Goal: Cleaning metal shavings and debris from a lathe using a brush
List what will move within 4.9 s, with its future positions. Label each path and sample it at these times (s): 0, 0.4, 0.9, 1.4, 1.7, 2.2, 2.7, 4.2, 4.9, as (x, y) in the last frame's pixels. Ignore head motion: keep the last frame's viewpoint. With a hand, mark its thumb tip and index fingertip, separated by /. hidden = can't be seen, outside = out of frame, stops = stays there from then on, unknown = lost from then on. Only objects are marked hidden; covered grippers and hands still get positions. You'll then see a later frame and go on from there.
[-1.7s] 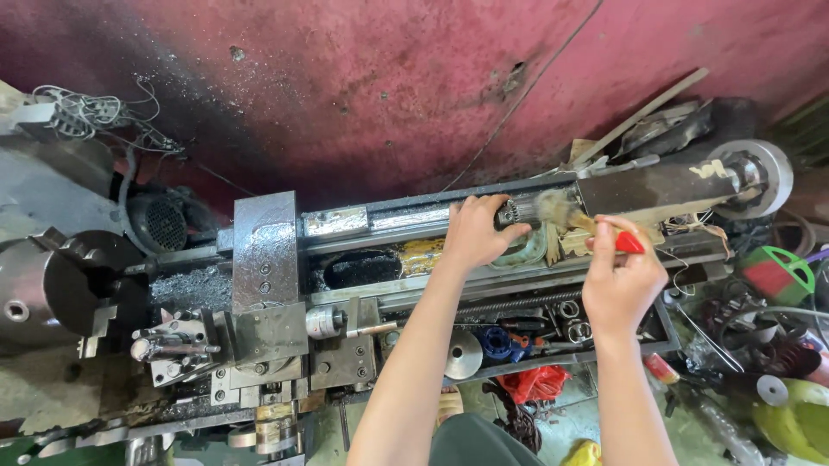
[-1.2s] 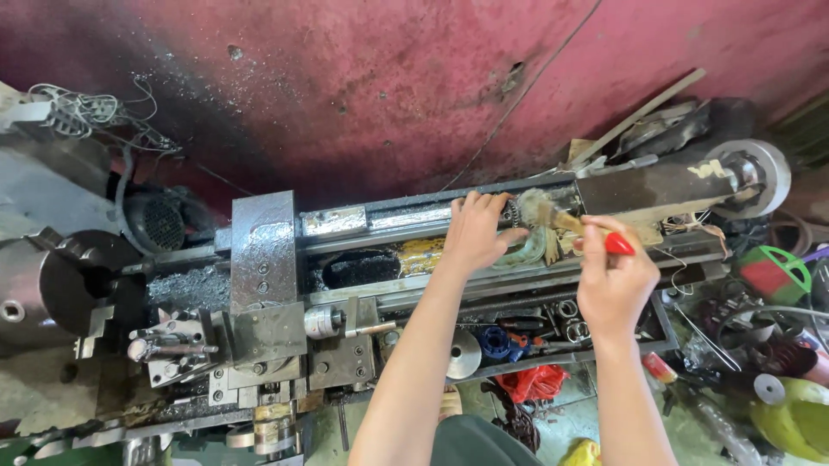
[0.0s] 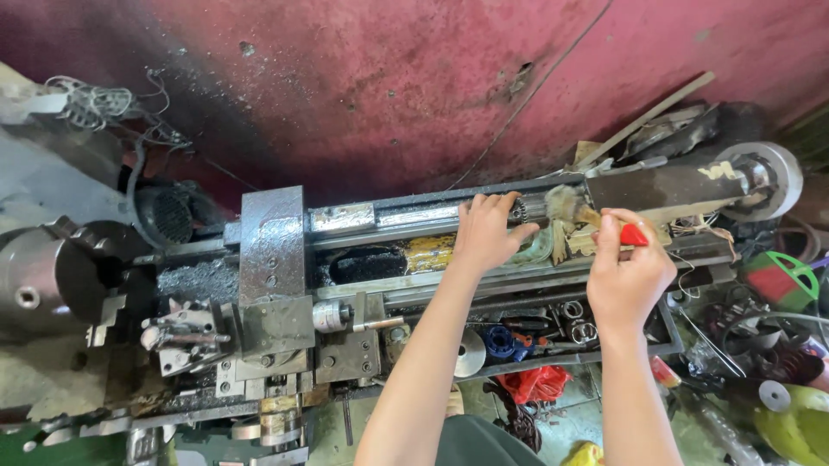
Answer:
red-handled paintbrush: (595, 219) (596, 223) (591, 230) (606, 246) (547, 303) (461, 293) (369, 272) (416, 280) (476, 287)
left hand: (534, 228)/(517, 197) (528, 236)/(520, 197) (534, 223)/(513, 207) (454, 266)/(444, 233) (361, 317)/(349, 282) (319, 329)/(305, 296) stops
right hand: (611, 217)/(606, 218) (614, 226)/(609, 225) (611, 230)/(603, 229) (629, 256)/(623, 247) (554, 312)/(554, 301) (454, 297)/(458, 299) (367, 269)/(366, 269) (422, 281)/(417, 281) (472, 289)/(476, 290)

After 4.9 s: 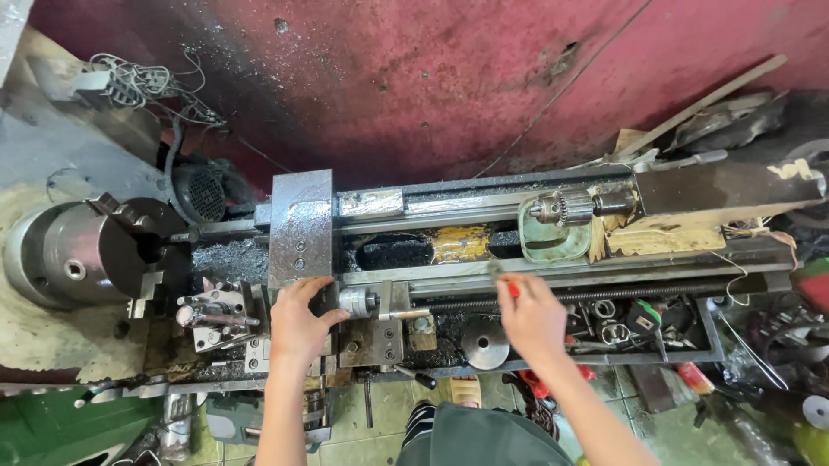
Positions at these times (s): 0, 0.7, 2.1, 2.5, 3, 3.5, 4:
red-handled paintbrush: (503, 280) (502, 274) (521, 275) (430, 269) (487, 262) (481, 275) (520, 279)
right hand: (498, 282)/(503, 283) (504, 273)/(503, 273) (522, 278)/(522, 279) (435, 273)/(430, 272) (488, 261)/(486, 259) (481, 276)/(479, 275) (517, 278)/(519, 280)

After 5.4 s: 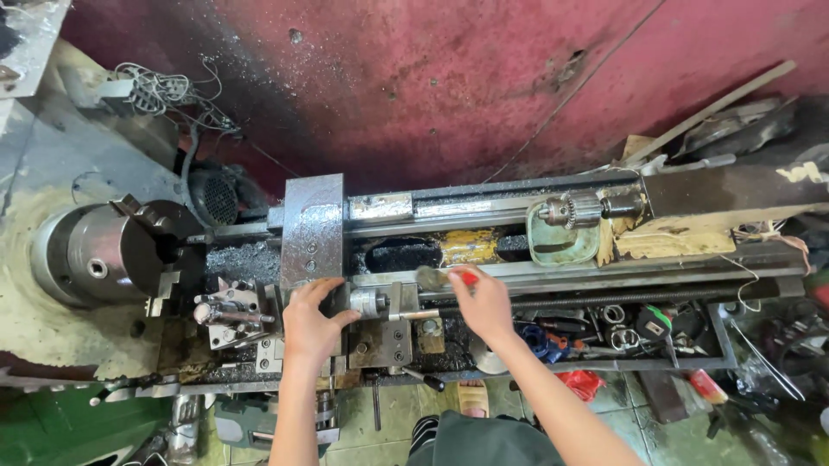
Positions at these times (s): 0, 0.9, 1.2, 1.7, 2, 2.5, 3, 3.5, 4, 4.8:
red-handled paintbrush: (446, 278) (511, 280) (527, 279) (429, 267) (462, 272) (450, 285) (543, 277) (448, 280) (539, 273) (458, 286)
right hand: (449, 278)/(445, 277) (510, 283)/(506, 281) (522, 284)/(521, 281) (431, 269)/(424, 267) (467, 274)/(462, 272) (457, 297)/(448, 291) (542, 281)/(539, 276) (445, 284)/(441, 285) (535, 276)/(534, 274) (462, 296)/(456, 292)

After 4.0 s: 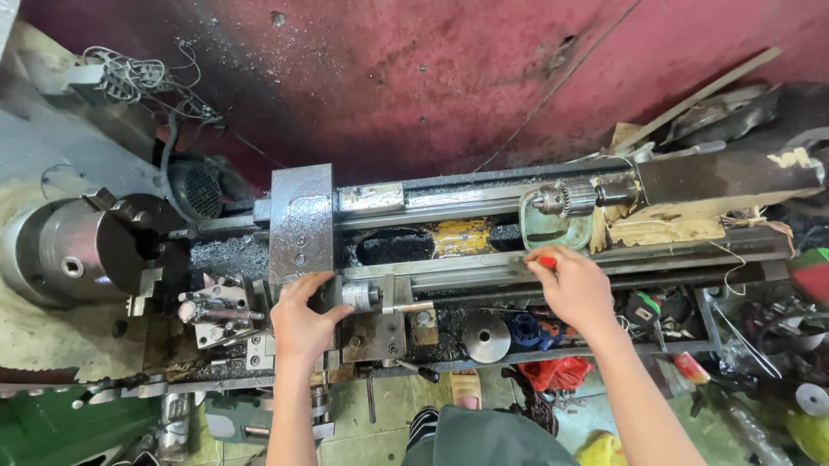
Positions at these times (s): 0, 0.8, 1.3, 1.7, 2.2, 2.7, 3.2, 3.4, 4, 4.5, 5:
red-handled paintbrush: (532, 263) (451, 277) (522, 268) (452, 274) (475, 271) (493, 273) (408, 262) (442, 263) (467, 272) (513, 273) (409, 261)
right hand: (529, 266)/(528, 264) (455, 288)/(449, 284) (520, 274)/(520, 272) (454, 281)/(451, 279) (476, 279)/(468, 274) (489, 278)/(488, 279) (414, 268)/(407, 264) (444, 265)/(440, 264) (467, 275)/(466, 274) (510, 276)/(512, 277) (414, 262)/(409, 260)

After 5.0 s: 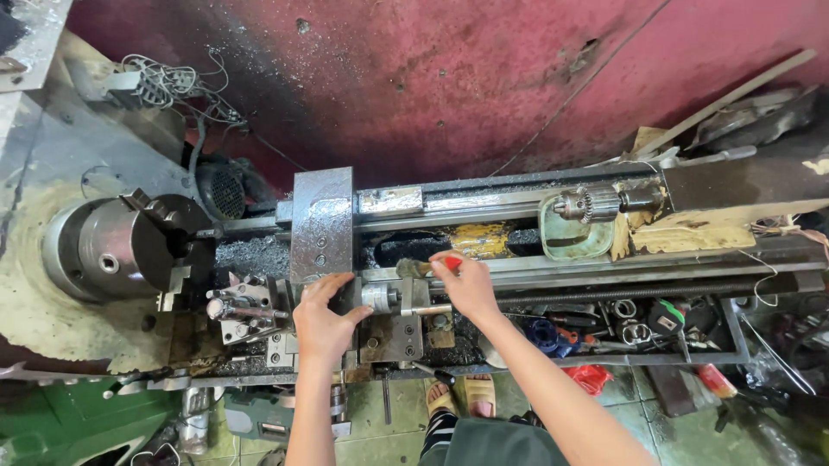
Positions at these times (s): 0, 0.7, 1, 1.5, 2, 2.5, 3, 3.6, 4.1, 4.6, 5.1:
red-handled paintbrush: (429, 265) (460, 281) (520, 268) (496, 279) (452, 269) (469, 278) (547, 270) (452, 273) (531, 257) (487, 275) (487, 274)
right hand: (434, 266)/(428, 264) (468, 287)/(461, 283) (520, 270)/(518, 269) (494, 279)/(494, 279) (455, 270)/(452, 271) (473, 285)/(465, 281) (549, 277)/(546, 273) (456, 279)/(451, 277) (531, 263)/(526, 258) (485, 278)/(485, 277) (489, 276)/(486, 274)

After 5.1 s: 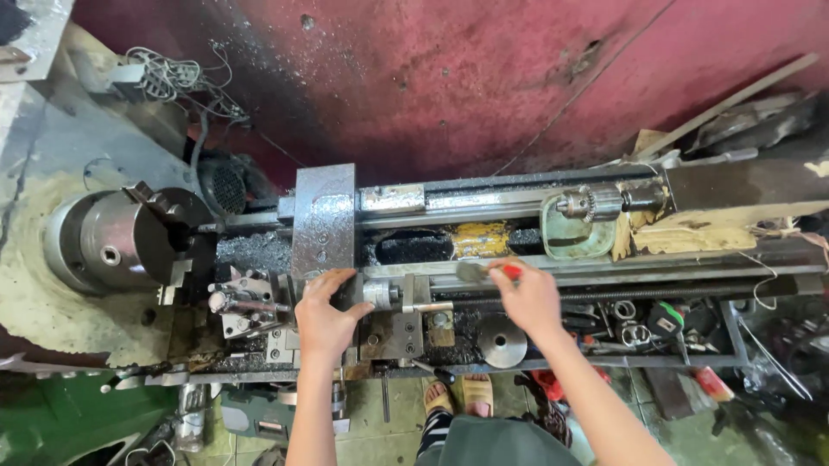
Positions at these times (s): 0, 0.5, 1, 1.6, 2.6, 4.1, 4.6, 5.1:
red-handled paintbrush: (488, 272) (523, 280) (523, 277) (451, 266) (442, 258) (500, 277) (488, 274) (527, 277)
right hand: (491, 274)/(487, 272) (528, 289)/(523, 282) (518, 278)/(519, 282) (456, 269)/(451, 267) (445, 262)/(441, 259) (498, 279)/(498, 280) (494, 278)/(489, 276) (523, 279)/(524, 280)

